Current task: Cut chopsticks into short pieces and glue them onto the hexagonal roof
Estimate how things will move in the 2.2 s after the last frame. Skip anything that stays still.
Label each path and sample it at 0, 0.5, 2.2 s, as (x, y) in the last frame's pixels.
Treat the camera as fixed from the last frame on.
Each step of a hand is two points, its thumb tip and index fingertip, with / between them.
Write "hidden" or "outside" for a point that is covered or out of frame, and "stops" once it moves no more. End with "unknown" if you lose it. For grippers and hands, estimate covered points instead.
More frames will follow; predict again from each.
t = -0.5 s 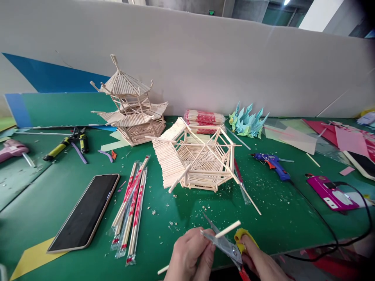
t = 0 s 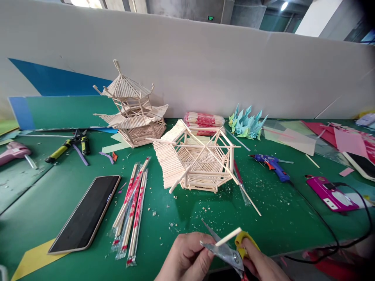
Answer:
red and yellow scissors: hidden (255, 230) (256, 212)
wooden chopstick: (205, 251) (192, 229) (196, 227)
left hand: (222, 250)/(229, 264) (199, 223)/(202, 239) (202, 231)/(207, 235)

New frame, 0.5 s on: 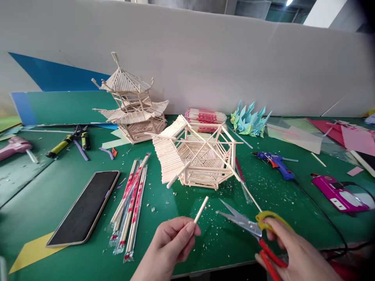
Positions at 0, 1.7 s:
red and yellow scissors: (257, 229) (258, 210)
left hand: (197, 221)/(201, 238) (201, 229)/(206, 234)
right hand: (260, 249)/(258, 226) (225, 218)/(219, 223)

